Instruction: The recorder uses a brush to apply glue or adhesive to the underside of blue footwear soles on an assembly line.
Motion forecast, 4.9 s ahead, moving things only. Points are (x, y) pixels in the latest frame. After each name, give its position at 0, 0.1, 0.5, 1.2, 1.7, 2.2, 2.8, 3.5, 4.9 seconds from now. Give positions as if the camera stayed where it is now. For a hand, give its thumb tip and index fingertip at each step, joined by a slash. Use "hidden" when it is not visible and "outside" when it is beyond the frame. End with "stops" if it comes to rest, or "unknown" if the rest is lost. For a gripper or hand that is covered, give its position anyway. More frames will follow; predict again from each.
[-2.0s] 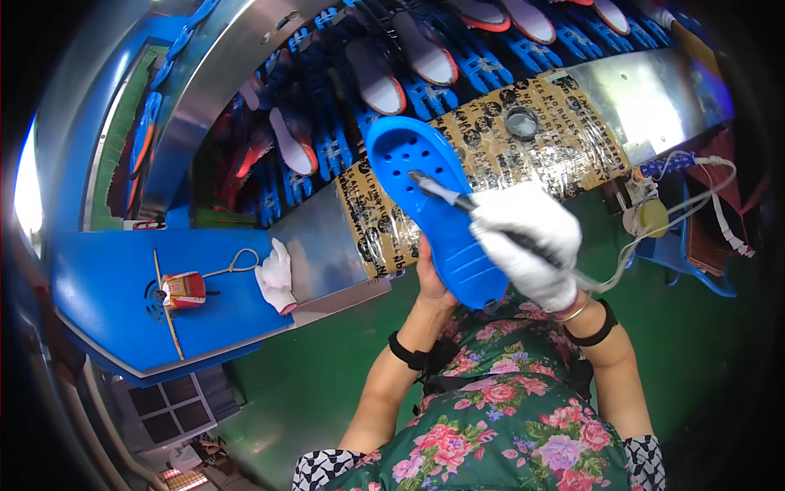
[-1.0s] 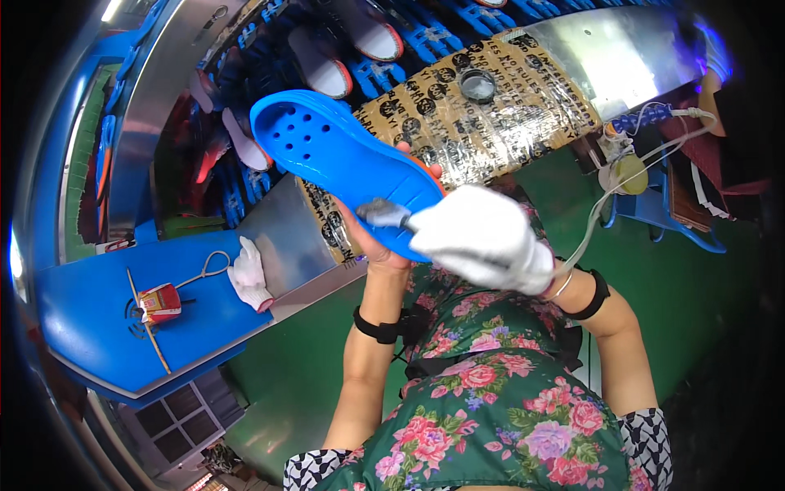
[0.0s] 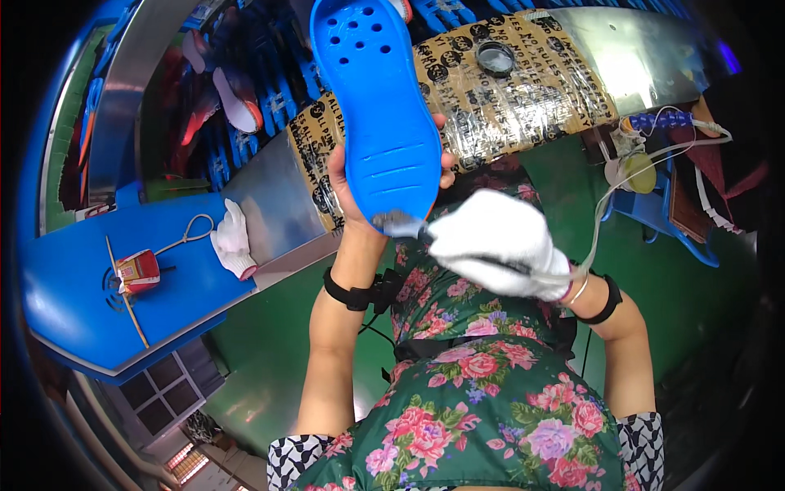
glue brush with black handle and tube: (432, 233) (434, 253) (432, 267) (429, 271) (437, 233) (467, 75) (491, 151) (452, 165) (502, 131)
blue shoe sole with orange trim: (383, 110) (380, 109) (418, 118) (405, 121) (392, 107) (425, 143) (121, 186) (71, 110) (71, 110)
left hand: (323, 142)/(416, 99) (320, 141)/(418, 99) (343, 125)/(446, 114) (332, 130)/(448, 113) (328, 125)/(435, 95) (376, 156)/(451, 143) (115, 261)/(168, 128) unknown
right hand: (449, 259)/(439, 249) (451, 269)/(446, 257) (458, 281)/(448, 274) (450, 282)/(447, 271) (453, 250)/(450, 235) (482, 111)/(468, 94) (513, 161)/(508, 139) (464, 162)/(460, 151) (503, 132)/(493, 118)

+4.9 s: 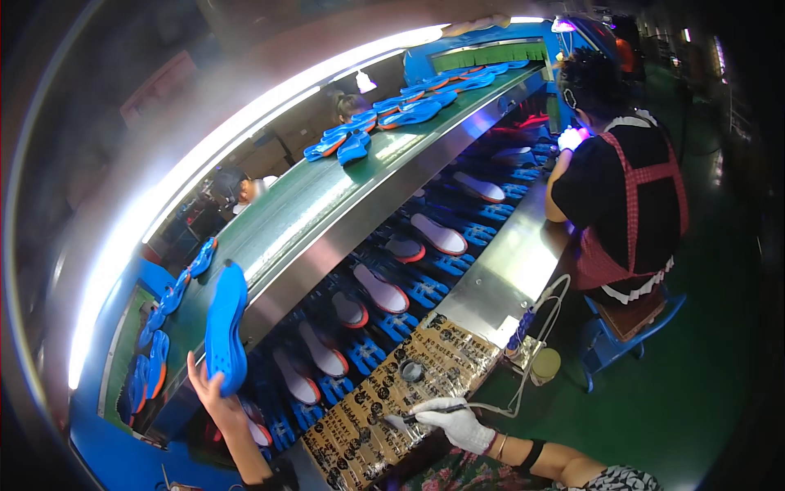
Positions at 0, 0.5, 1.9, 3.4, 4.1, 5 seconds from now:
glue brush with black handle and tube: (421, 416) (376, 412) (356, 460) (379, 474) (393, 490) (398, 482)
blue shoe sole with orange trim: (227, 329) (355, 430) (363, 445) (336, 444) (348, 439) (377, 443)
left hand: (217, 372)/(200, 351) (357, 441)/(379, 418) (339, 472)/(371, 442) (307, 461)/(354, 434) (308, 444)/(361, 423) (347, 422)/(395, 426)
right hand: (420, 417)/(414, 412) (389, 417)/(382, 406) (375, 475)/(358, 469) (394, 486)/(381, 480) outside (409, 487)/(404, 484)

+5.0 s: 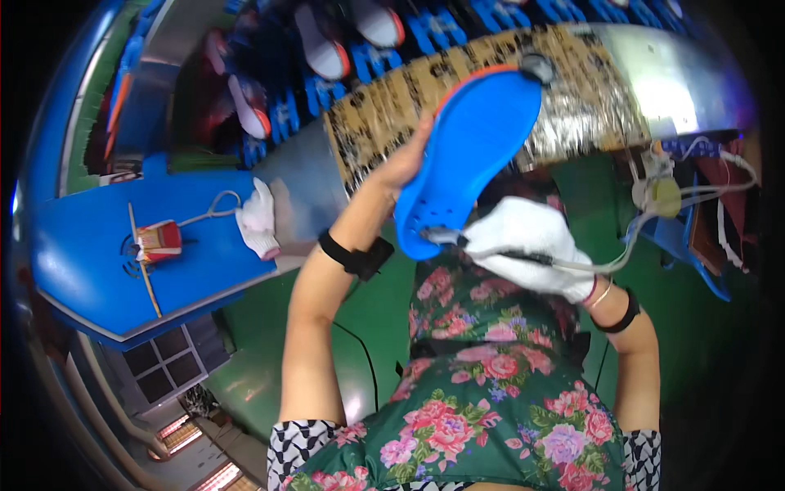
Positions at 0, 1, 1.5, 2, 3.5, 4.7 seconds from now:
glue brush with black handle and tube: (471, 243) (484, 157) (477, 114) (472, 170) (489, 197) (489, 235)
blue shoe sole with orange trim: (464, 160) (447, 171) (466, 171) (459, 161) (422, 118) (488, 127)
left hand: (418, 105)/(476, 138) (401, 208)/(469, 168) (430, 198)/(482, 174) (426, 193)/(475, 169) (375, 140)/(466, 103) (406, 122)/(500, 125)
right hand: (483, 259)/(481, 253) (500, 171)/(498, 149) (498, 166)/(485, 137) (489, 206)/(485, 188) (499, 231)/(497, 214) (504, 269)/(498, 255)

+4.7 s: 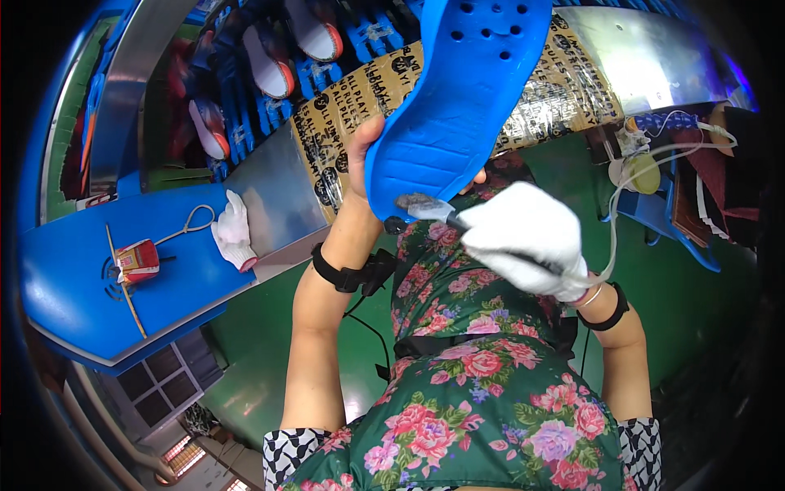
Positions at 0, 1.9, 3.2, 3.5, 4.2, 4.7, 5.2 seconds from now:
glue brush with black handle and tube: (460, 221) (493, 137) (461, 212) (459, 229) (464, 155) (457, 170) (493, 136)
blue shoe sole with orange trim: (451, 108) (413, 106) (406, 96) (396, 77) (106, 44) (107, 52) (106, 52)
left hand: (364, 109)/(466, 106) (362, 107)/(425, 74) (329, 109)/(433, 71) (324, 124)/(412, 83) (79, 103)/(109, 34) (117, 70)/(59, 116) unknown
right hand: (480, 255)/(471, 241) (535, 153)/(515, 119) (486, 238)/(483, 226) (489, 240)/(482, 217) (475, 157)/(470, 144) (469, 167)/(464, 157) (500, 135)/(494, 124)

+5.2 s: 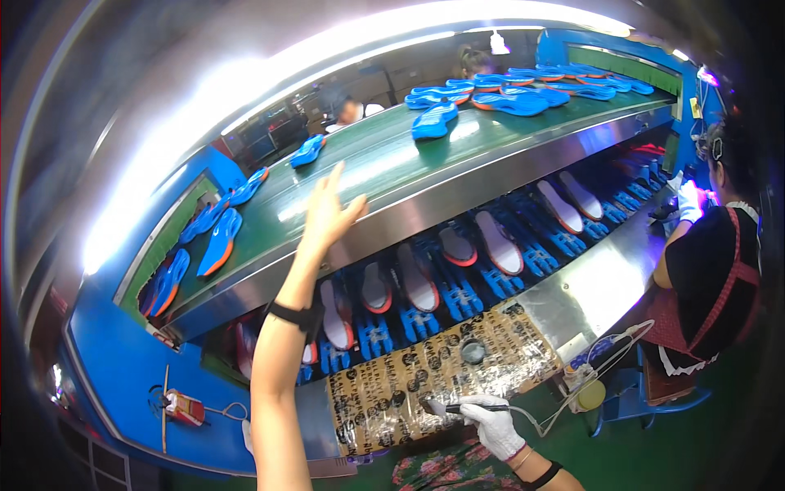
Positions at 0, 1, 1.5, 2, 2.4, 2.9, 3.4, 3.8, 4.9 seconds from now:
glue brush with black handle and tube: (460, 409) (473, 404) (460, 387) (407, 407) (408, 407) (409, 408) (390, 431) (394, 451) (413, 453)
blue shoe sole with orange trim: (434, 120) (334, 196) (287, 305) (409, 410) (413, 424) (413, 428) (403, 420) (398, 422) (377, 415)
left hand: (364, 201)/(339, 163) (304, 227)/(285, 217) (295, 324)/(288, 303) (369, 411)/(412, 396) (369, 420)/(410, 395) (368, 429)/(409, 403) (365, 433)/(408, 411) (360, 428)/(404, 408) (331, 420)/(396, 414)
right hand: (464, 408)/(461, 401) (476, 402)/(471, 395) (468, 388)/(463, 379) (414, 419)/(413, 404) (420, 420)/(417, 410) (422, 429)/(416, 418) (406, 456)/(393, 444) (411, 461)/(401, 451) (419, 459)/(421, 454)

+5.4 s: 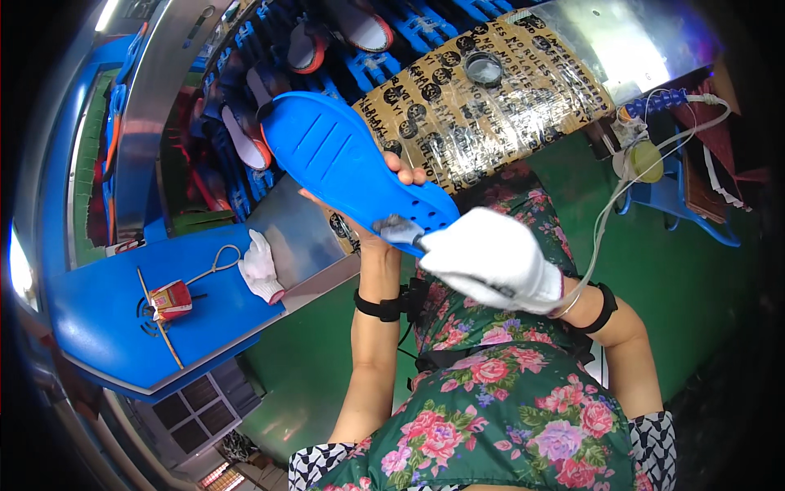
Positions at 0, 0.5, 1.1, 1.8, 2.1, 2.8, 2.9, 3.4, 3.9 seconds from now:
glue brush with black handle and tube: (427, 242) (439, 271) (436, 276) (462, 186) (448, 192) (401, 135) (400, 158) (414, 200) (427, 181)
blue shoe sole with orange trim: (353, 172) (366, 167) (419, 173) (369, 161) (410, 216) (431, 179) (433, 181) (404, 173) (374, 157)
left hand: (302, 200)/(389, 155) (301, 178)/(389, 137) (351, 136)/(444, 148) (339, 168)/(355, 141) (354, 228)/(413, 202) (396, 214)/(451, 176) (403, 215)/(449, 179) (380, 199)/(437, 154) (347, 185)/(404, 128)
right hand: (442, 268)/(430, 261) (455, 285)/(450, 270) (455, 301)/(437, 295) (479, 188)/(471, 172) (462, 194)/(452, 179) (431, 183)/(399, 160) (429, 201)/(398, 188) (445, 221)/(432, 199) (450, 212)/(437, 199)

